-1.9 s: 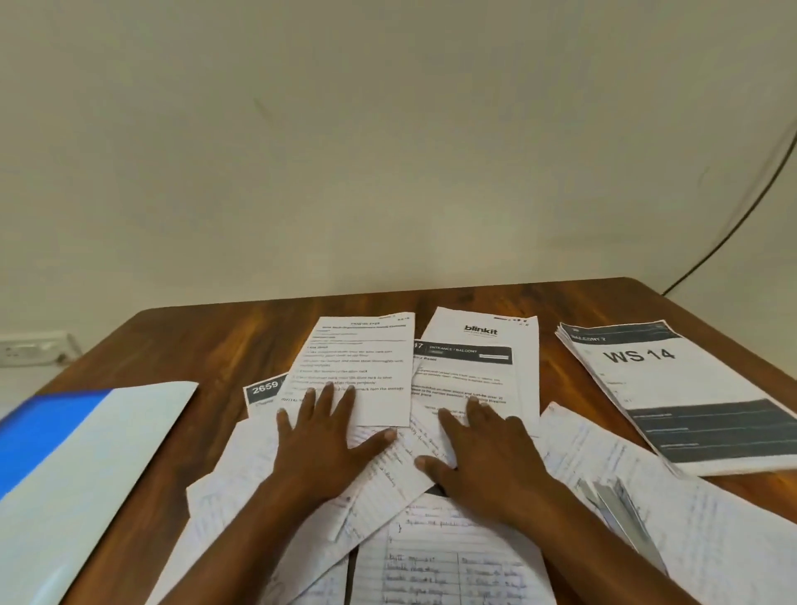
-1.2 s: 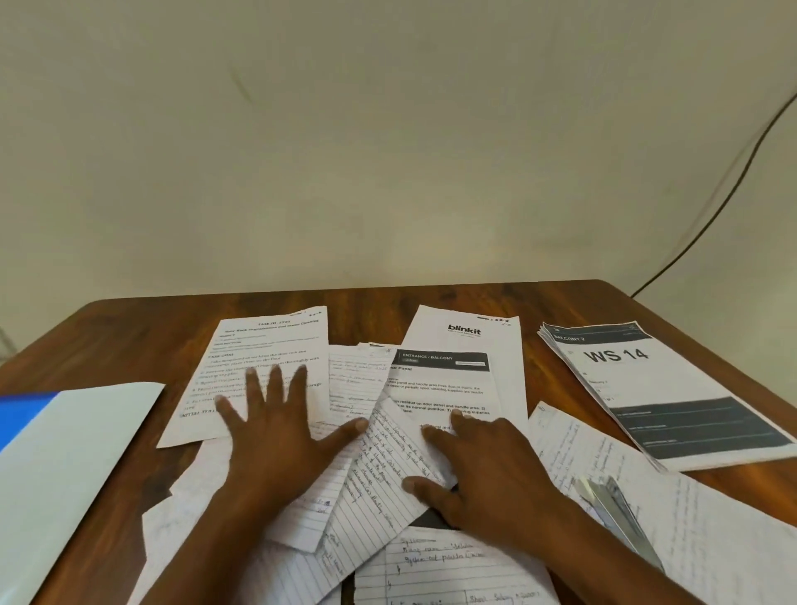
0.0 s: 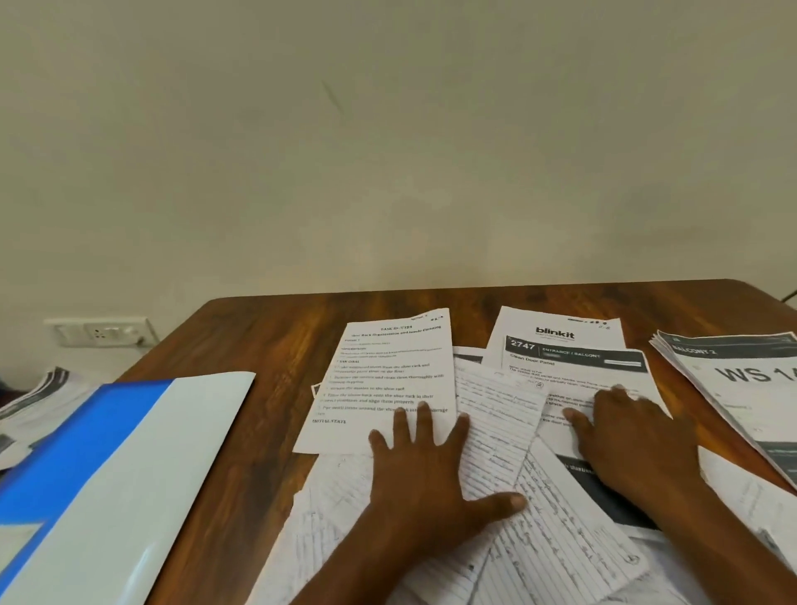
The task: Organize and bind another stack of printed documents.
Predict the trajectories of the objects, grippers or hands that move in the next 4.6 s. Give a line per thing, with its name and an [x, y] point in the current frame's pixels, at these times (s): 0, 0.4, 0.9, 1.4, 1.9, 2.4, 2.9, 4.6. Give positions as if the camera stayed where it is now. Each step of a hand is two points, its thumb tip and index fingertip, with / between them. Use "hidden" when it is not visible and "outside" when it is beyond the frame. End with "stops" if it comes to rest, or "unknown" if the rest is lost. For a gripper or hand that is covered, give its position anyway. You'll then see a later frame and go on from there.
printed sheet Task ID 2723 (shoe rack): [384, 378] [437, 412] [452, 425] [443, 440] [410, 443] [423, 444] [409, 443] [554, 456]
dark-banded printed sheet 2747: [585, 418] [609, 426] [618, 427] [622, 425] [607, 429] [571, 458] [545, 445] [606, 402]
lined handwritten sheet: [479, 468] [532, 498] [475, 550] [482, 576] [520, 511] [522, 513] [514, 523] [628, 597]
lined handwritten sheet with circled page number: [554, 530] [614, 557] [614, 557] [614, 557] [595, 548] [583, 554] [585, 577] hidden
left hand: [520, 498]/[465, 406] [573, 490]/[500, 412] [443, 411]/[390, 372] [399, 407]/[365, 366] [377, 416]/[366, 402] [372, 394]/[366, 390] [356, 389]/[339, 382] [483, 448]/[472, 409]
right hand: [571, 402]/[597, 406] [535, 396]/[551, 386] [503, 446]/[503, 418] [510, 466]/[506, 435] [587, 414]/[626, 403] [540, 421]/[569, 414] [521, 428]/[554, 421] [623, 401]/[648, 407]

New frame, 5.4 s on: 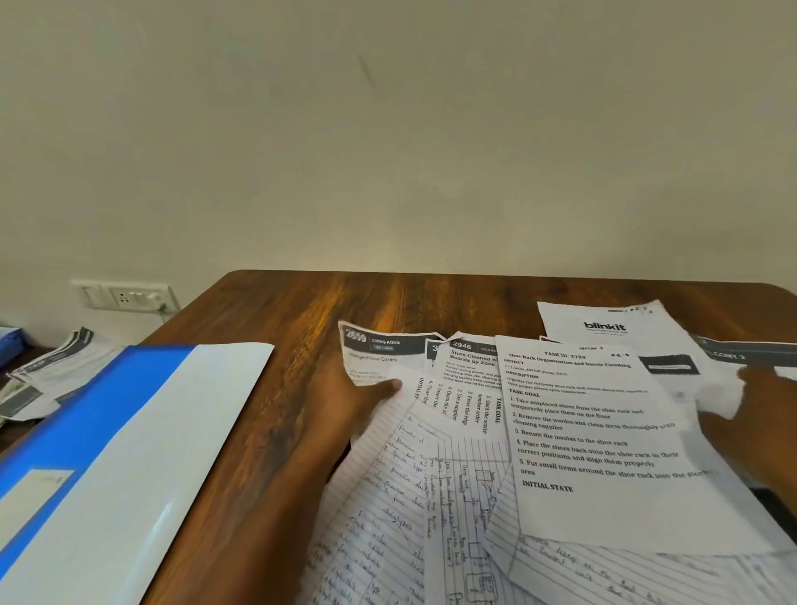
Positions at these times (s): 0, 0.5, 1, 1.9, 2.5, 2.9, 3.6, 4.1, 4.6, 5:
printed sheet Task ID 2723 (shoe rack): [610, 434] [559, 406] [626, 414] [664, 401] stops
dark-banded printed sheet 2747: [679, 399] [610, 325] stops
white blinkit sheet: [613, 343] [575, 306] stops
printed sheet Task ID 3649 (bind document): [455, 405] [414, 378] [414, 363] [375, 359] [368, 354] [328, 353] [349, 309] [532, 388] [548, 420] [539, 419]
dark-banded printed sheet 2946 (kitchen): [473, 362] [445, 328] [420, 309] [468, 339] [468, 339] [468, 339] [468, 339] [468, 339] [419, 345] [442, 326]
dark-banded printed sheet 3414 (living room): [433, 351] [418, 310] [360, 304] hidden hidden hidden hidden [347, 329] [361, 330] [403, 299]
dark-banded printed sheet 2659 (pillow covers): [384, 368] [376, 340] [327, 324] [351, 366] stops
lined handwritten sheet: [623, 571] [534, 538] [557, 508] [553, 519] [553, 519] [553, 519] [553, 519] [553, 519] hidden hidden
lined sheet with hand-drawn diagram: [463, 518] [425, 508] [453, 463] stops
left hand: [394, 390]/[379, 364] [373, 369]/[369, 362] [328, 353]/[326, 346] [297, 344]/[294, 353] [293, 338]/[294, 348] [255, 372]/[241, 352] [332, 361]/[293, 336] [480, 415]/[467, 352] [408, 365]/[359, 338] [420, 365]/[414, 367]
right hand: [704, 425]/[747, 410] [542, 432]/[534, 385] [557, 417]/[604, 423] [497, 451]/[494, 429] [507, 453]/[495, 427] [515, 452]/[498, 431] [502, 448]/[493, 426] [567, 379]/[584, 369] [600, 437]/[616, 404] [593, 434]/[612, 401]

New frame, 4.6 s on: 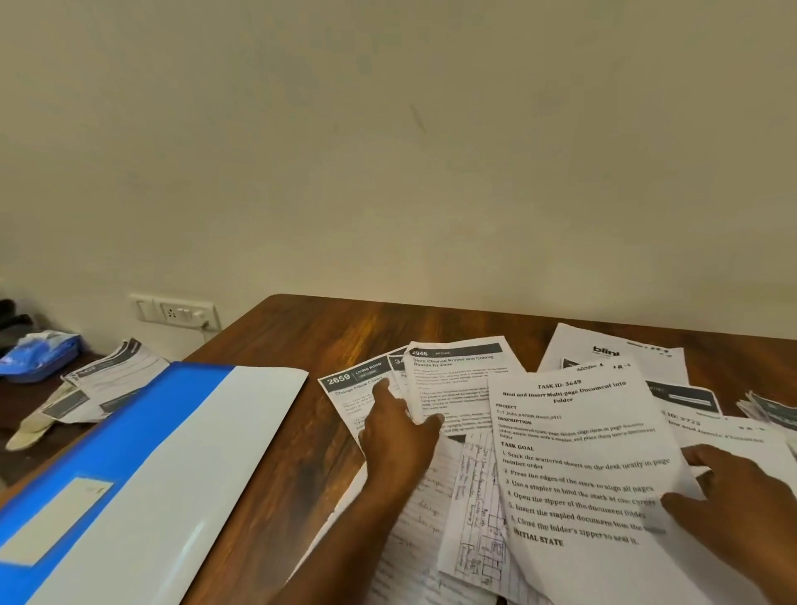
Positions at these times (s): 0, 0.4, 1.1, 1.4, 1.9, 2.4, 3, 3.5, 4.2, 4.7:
printed sheet Task ID 3649 (bind document): [592, 480] [582, 478] [593, 487] [592, 490] [570, 418] [570, 418] [570, 418] [570, 418] [570, 418] [617, 402]
dark-banded printed sheet 2946 (kitchen): [458, 389] [483, 371] [414, 261] [414, 261] [589, 493] [588, 519] [593, 559] [605, 567] [602, 535] [594, 533]
dark-banded printed sheet 3414 (living room): [397, 365] [442, 337] [338, 243] [391, 292] [525, 408] [483, 453] [496, 459] [429, 491] [452, 458] [452, 458]
left hand: [443, 406]/[393, 373] [455, 407]/[447, 408] [348, 326]/[342, 327] [370, 335]/[374, 340] [485, 450]/[475, 439] [466, 415]/[470, 400] [461, 416]/[462, 401] [399, 441]/[392, 416] [551, 510]/[500, 418] [516, 493]/[510, 458]
right hand: [652, 506]/[672, 470] [645, 502]/[666, 466] [652, 500]/[688, 444] [655, 502]/[683, 455] [661, 420]/[681, 403] [625, 455]/[631, 424] [617, 501]/[627, 476] [606, 514]/[626, 480] [624, 477]/[658, 489] [703, 435]/[701, 426]

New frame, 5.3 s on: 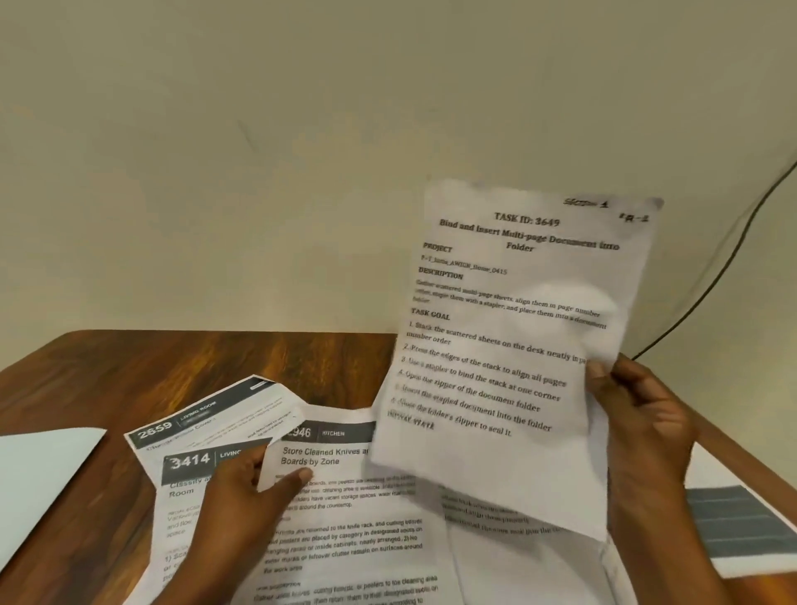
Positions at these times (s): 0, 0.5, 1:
printed sheet Task ID 3649 (bind document): [517, 349] [372, 515] [360, 516]
dark-banded printed sheet 2946 (kitchen): [342, 524] [257, 602] outside
left hand: [311, 473]/[309, 457] [281, 439]/[287, 438] [254, 426]/[276, 424]
right hand: [589, 368]/[595, 364] [450, 466]/[448, 457] [435, 480]/[428, 470]

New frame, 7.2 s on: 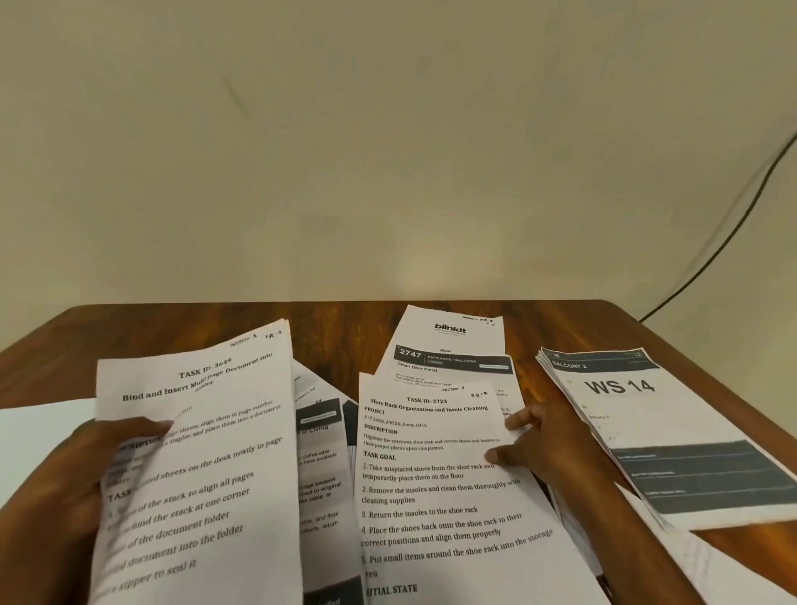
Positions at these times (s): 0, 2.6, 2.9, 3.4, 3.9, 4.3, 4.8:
printed sheet Task ID 2723 (shoe rack): [461, 486] [446, 496] stops
printed sheet Task ID 3649 (bind document): hidden [180, 489] [185, 491] [187, 492] [186, 491] [271, 486] [334, 488]
dark-banded printed sheet 3414 (living room): [326, 499] [326, 499] [311, 528] [349, 500] [356, 496] [401, 461] [447, 541]
right hand: [480, 460]/[507, 432] [448, 432]/[465, 402] [311, 526]/[344, 458] [424, 481]/[419, 467] [435, 467]/[427, 454] [447, 430]/[445, 413] [428, 445]/[413, 435]

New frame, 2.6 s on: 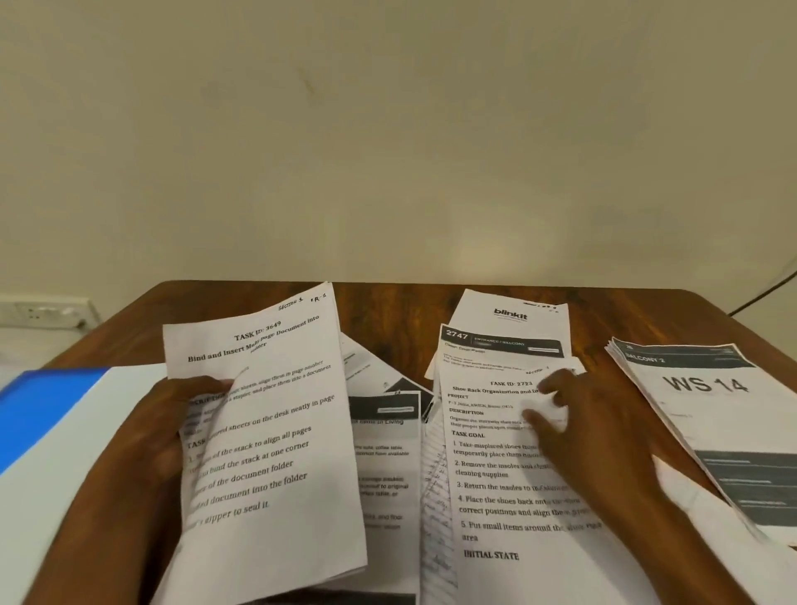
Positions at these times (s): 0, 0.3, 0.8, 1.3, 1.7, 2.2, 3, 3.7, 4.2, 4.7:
printed sheet Task ID 3649 (bind document): [261, 449] [264, 451] [266, 452] [265, 452] [343, 454] [401, 462] [425, 471] [433, 477] [465, 424] [606, 379]
dark-banded printed sheet 3414 (living room): [384, 493] [380, 497] [413, 475] [420, 472] [465, 443] [513, 525] hidden hidden hidden [544, 315]
dark-banded printed sheet 2659 (pillow covers): [371, 374] [371, 374] [371, 374] [371, 374] [371, 374] [371, 374] [371, 374] [300, 366] [222, 274] [374, 378]
left hand: [229, 388]/[235, 395] [226, 394]/[235, 396] [233, 391]/[241, 391] [230, 389]/[238, 391] [319, 392]/[310, 384] [351, 395]/[350, 373] [382, 418]/[379, 397] [297, 401]/[286, 379] [231, 336]/[204, 325] [329, 392]/[323, 360]
right hand: [516, 418]/[535, 389] [382, 495]/[411, 435] [490, 464]/[485, 450] [501, 451]/[492, 438] [513, 416]/[512, 399] [493, 429]/[479, 418] [491, 432]/[482, 419] [499, 428]/[486, 419] [529, 394]/[521, 374] [617, 371]/[606, 346]

